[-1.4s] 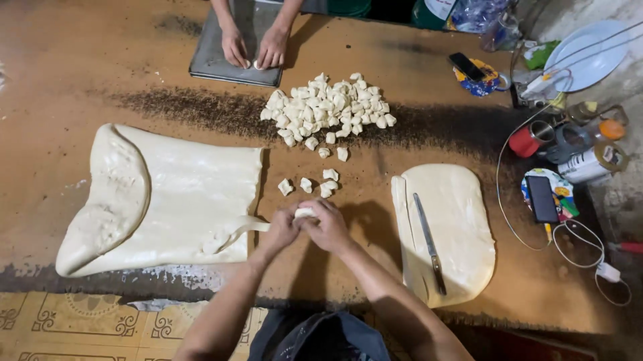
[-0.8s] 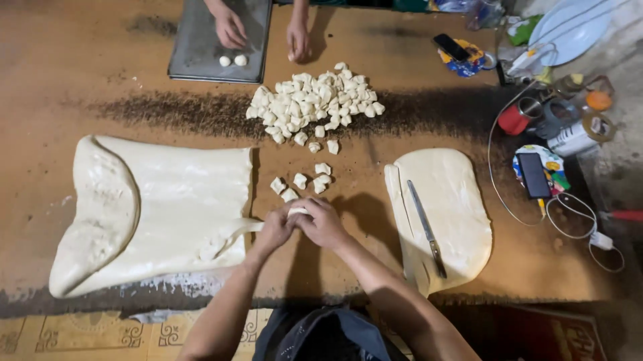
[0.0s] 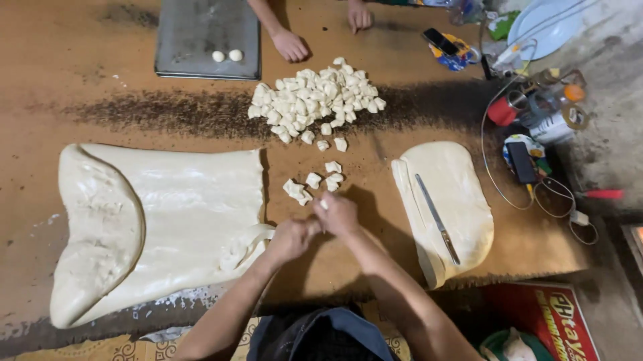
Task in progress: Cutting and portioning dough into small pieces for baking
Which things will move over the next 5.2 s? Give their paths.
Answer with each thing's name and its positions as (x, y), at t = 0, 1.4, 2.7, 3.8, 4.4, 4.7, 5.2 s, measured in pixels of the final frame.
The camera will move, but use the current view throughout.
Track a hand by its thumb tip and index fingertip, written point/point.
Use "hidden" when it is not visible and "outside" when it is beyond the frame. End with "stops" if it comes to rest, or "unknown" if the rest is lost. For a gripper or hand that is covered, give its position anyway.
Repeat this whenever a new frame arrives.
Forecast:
strip of dough: (263, 234) (295, 237) (298, 241) (265, 236) (296, 245) (287, 213) (311, 242)
left hand: (314, 232)/(316, 234) (301, 238)/(312, 230) (306, 240)/(314, 234) (263, 242)/(269, 232) (290, 237)/(292, 203) (288, 218)/(292, 212) (320, 259)/(321, 254)
right hand: (310, 206)/(320, 204) (319, 216)/(315, 194) (286, 221)/(294, 211) (258, 247)/(256, 230) (300, 225)/(302, 204) (279, 224)/(283, 198) (305, 220)/(317, 220)

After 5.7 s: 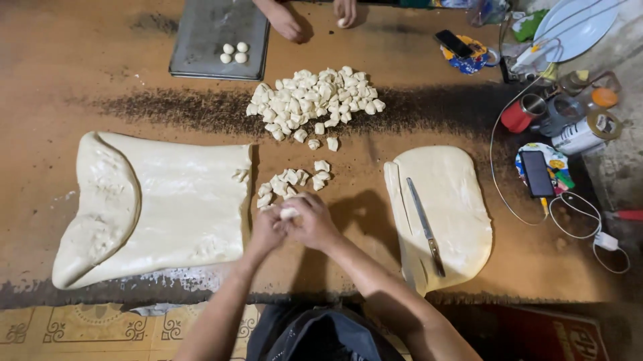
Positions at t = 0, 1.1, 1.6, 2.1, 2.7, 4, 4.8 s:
strip of dough: (288, 214) (271, 201) (291, 193) (301, 209) hidden hidden hidden
strip of dough: (401, 224) (401, 224) (401, 224) (401, 224) (401, 224) (401, 224) (336, 252)
handful of small dough pieces: (293, 183) (293, 183) (293, 183) (293, 183) (293, 183) (318, 119) hidden
left hand: (291, 225)/(290, 226) (282, 212)/(279, 194) (292, 197)/(296, 203) (293, 221)/(307, 176) (270, 238)/(254, 203) (326, 150)/(319, 136) (272, 225)/(272, 220)
right hand: (279, 221)/(280, 208) (285, 197)/(297, 193) (276, 194)/(288, 187) (284, 216)/(294, 213) (307, 205)/(318, 188) (354, 232)/(353, 222) (390, 260)/(404, 231)

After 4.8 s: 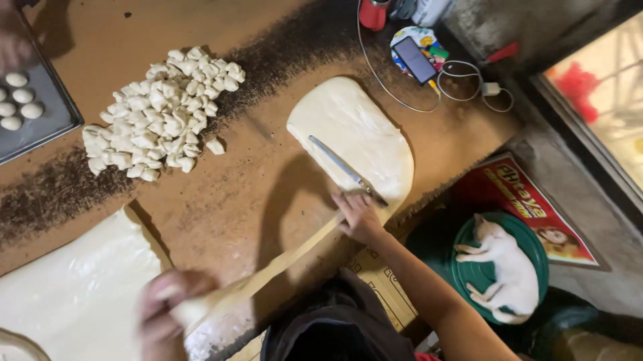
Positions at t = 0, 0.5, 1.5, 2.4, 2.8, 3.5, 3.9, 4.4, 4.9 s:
strip of dough: (281, 263) (202, 247) (210, 284) (188, 296) (212, 283) (208, 275) (197, 283) (211, 283) (213, 275)
left hand: (186, 314)/(182, 307) (104, 310)/(78, 300) (279, 258)/(248, 229) (257, 241)/(250, 235) (269, 244)/(272, 240) (262, 239)/(263, 232) (241, 256)/(235, 231) (279, 250)/(283, 237) (270, 250)/(271, 253)
right hand: (336, 225)/(333, 193) (291, 200)/(287, 187) (251, 243)/(258, 233) (240, 245)/(228, 234) (255, 253)/(258, 236) (241, 240)/(242, 226) (239, 257)/(238, 239) (259, 229)/(263, 214) (252, 228)/(255, 214)

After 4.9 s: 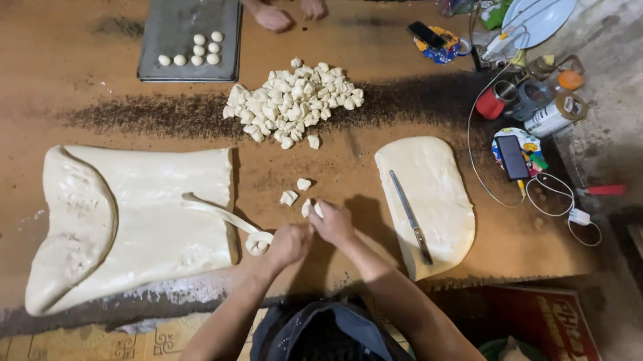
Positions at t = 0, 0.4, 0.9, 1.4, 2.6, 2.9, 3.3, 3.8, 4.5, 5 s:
strip of dough: (255, 235) (237, 221) (247, 226) (249, 228) (243, 221) (239, 223) (226, 214) (233, 212) (224, 211) (215, 203)
left hand: (309, 240)/(308, 244) (290, 218)/(300, 188) (294, 225)/(293, 196) (320, 229)/(323, 229) (307, 224)/(306, 216) (296, 233)/(295, 236) (285, 213)/(284, 176) (276, 224)/(282, 198) (266, 228)/(274, 182) (261, 211)/(269, 205)
right hand: (306, 214)/(315, 205) (287, 217)/(285, 211) (298, 224)/(304, 216) (318, 193)/(318, 198) (289, 218)/(292, 203) (294, 207)/(301, 202) (278, 208)/(273, 203) (283, 213)/(289, 191) (263, 227)/(270, 210) (288, 215)/(284, 175)

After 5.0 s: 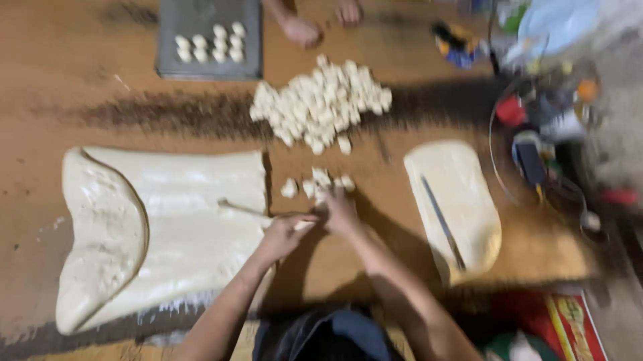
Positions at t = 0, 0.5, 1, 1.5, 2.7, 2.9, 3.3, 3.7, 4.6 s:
strip of dough: (265, 218) (260, 216) (266, 217) (355, 254) (337, 232) (341, 246) (338, 225) (323, 225) (359, 231)
left hand: (312, 226)/(319, 220) (303, 225)/(302, 228) (289, 221)/(294, 208) (371, 255)/(375, 252) (343, 244)/(337, 250) (348, 248)/(340, 249) (345, 239)/(334, 248) (323, 237)/(331, 205) (359, 247)/(352, 249)
right hand: (326, 226)/(323, 186) (298, 200)/(306, 201) (298, 214)/(296, 211) (346, 225)/(354, 207) (334, 218)/(344, 220) (341, 225)/(348, 204) (329, 223)/(339, 221) (319, 235)/(318, 228) (355, 226)/(360, 228)

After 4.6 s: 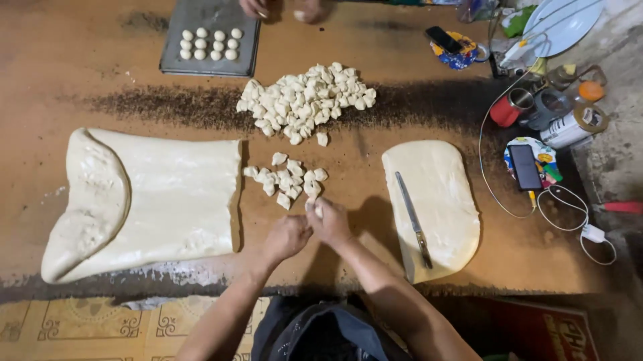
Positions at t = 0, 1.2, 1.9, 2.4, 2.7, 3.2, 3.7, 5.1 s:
knife with wooden handle: (414, 220) (414, 220) (414, 220) (413, 215) (431, 221) (423, 207) (398, 182) hidden
strip of dough: hidden hidden hidden hidden hidden hidden (389, 214) (364, 209)
handful of small dough pieces: (288, 180) (291, 182) (269, 78) hidden hidden hidden hidden hidden
left hand: (311, 232)/(305, 234) (290, 196)/(284, 167) (271, 209)/(261, 195) (356, 250)/(348, 236) (374, 268)/(367, 258) (388, 170)/(380, 168) (382, 164)/(375, 158) (431, 264)/(412, 269)
right hand: (306, 209)/(312, 212) (287, 195)/(303, 160) (326, 200)/(327, 188) (416, 240)/(419, 230) (430, 241)/(428, 241) (424, 234)/(425, 218) (399, 198)/(394, 183) (407, 186)/(402, 171)

